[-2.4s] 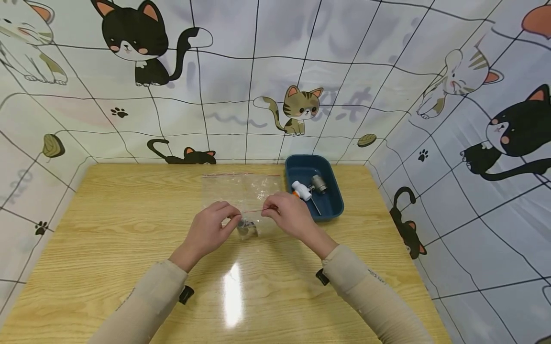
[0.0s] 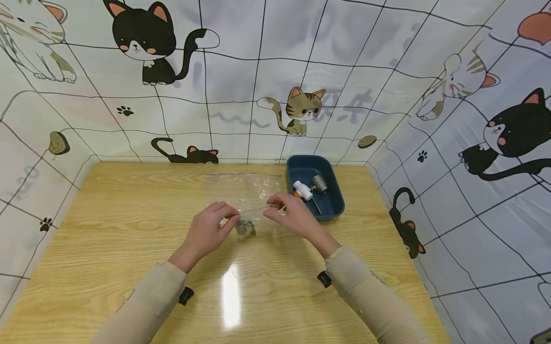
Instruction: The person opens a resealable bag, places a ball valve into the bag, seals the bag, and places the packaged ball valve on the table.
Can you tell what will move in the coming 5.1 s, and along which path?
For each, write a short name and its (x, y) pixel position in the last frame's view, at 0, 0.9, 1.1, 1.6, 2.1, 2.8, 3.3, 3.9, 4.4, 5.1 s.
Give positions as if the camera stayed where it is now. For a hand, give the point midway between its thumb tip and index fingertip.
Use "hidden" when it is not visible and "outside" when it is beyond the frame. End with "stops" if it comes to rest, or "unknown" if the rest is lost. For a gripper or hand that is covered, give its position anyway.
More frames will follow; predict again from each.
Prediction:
clear resealable bag with metal ball valve: (250, 226) (247, 229) (247, 229) (249, 228) (250, 228) (266, 240) (290, 242) (310, 246) (314, 247) (312, 253)
left hand: (243, 219) (244, 222) (244, 223) (245, 223) (244, 220) (237, 222) (231, 227) (229, 229) (229, 230) (235, 231)
right hand: (269, 209) (249, 220) (257, 218) (275, 219) (264, 224) (276, 227) (299, 230) (320, 233) (328, 229) (323, 218)

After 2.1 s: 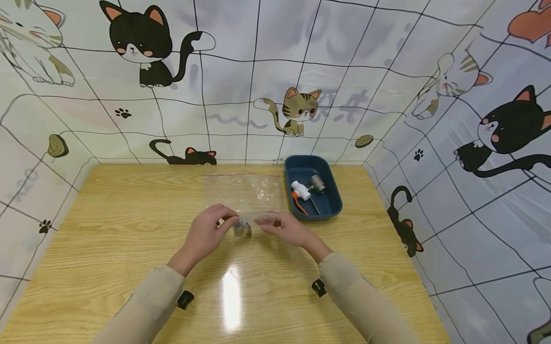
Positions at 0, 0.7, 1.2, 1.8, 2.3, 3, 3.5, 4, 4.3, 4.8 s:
clear resealable bag with metal ball valve: (247, 227) (263, 239) (287, 241) (307, 245) (312, 246) (309, 251) stops
empty clear resealable bag: (263, 197) (263, 197) (263, 197) (263, 197) (263, 197) (263, 197) (263, 197) (261, 197) (260, 199) (257, 208)
left hand: (242, 220) (235, 222) (229, 227) (227, 230) (227, 231) (233, 231) (247, 222) (257, 223) (257, 228) (256, 235)
right hand: (261, 223) (273, 227) (297, 230) (318, 232) (326, 228) (320, 217) (291, 215) (282, 217) stops

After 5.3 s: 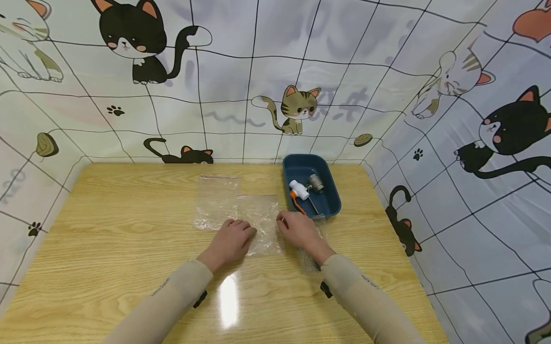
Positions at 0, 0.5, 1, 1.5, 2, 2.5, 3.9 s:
empty clear resealable bag: (258, 225) (257, 218) (263, 221) (265, 225) (262, 230) (254, 237) (253, 245)
left hand: (256, 235) (252, 222) (251, 222) (252, 222) (251, 227) (246, 227) (250, 224)
right hand: (280, 221) (280, 222) (280, 223) (278, 216) (274, 211) (267, 211) (266, 213)

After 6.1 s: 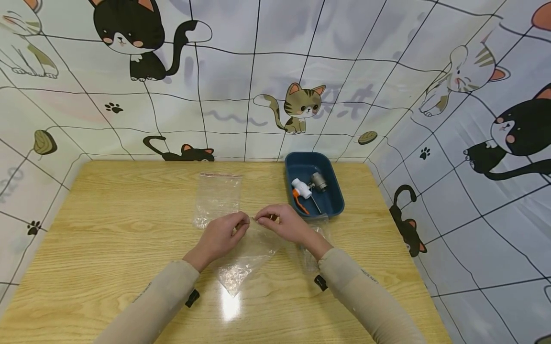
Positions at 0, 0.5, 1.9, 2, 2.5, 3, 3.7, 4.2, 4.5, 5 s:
empty clear resealable bag: (246, 254) (246, 255) (245, 254) (245, 252) (243, 252) (235, 248) (227, 241) (229, 239) (231, 239) (236, 245)

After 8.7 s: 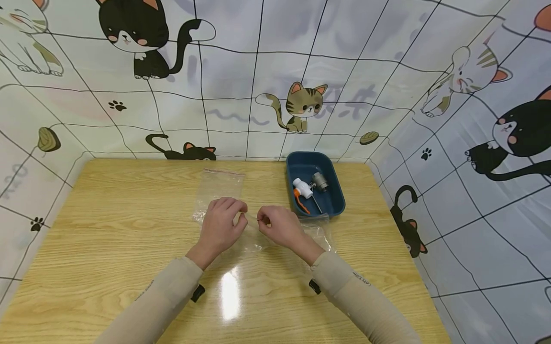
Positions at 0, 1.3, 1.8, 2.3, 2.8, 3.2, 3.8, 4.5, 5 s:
right hand: (263, 223) (264, 225) (262, 226) (263, 216) (270, 208) (289, 199) (301, 189) stops

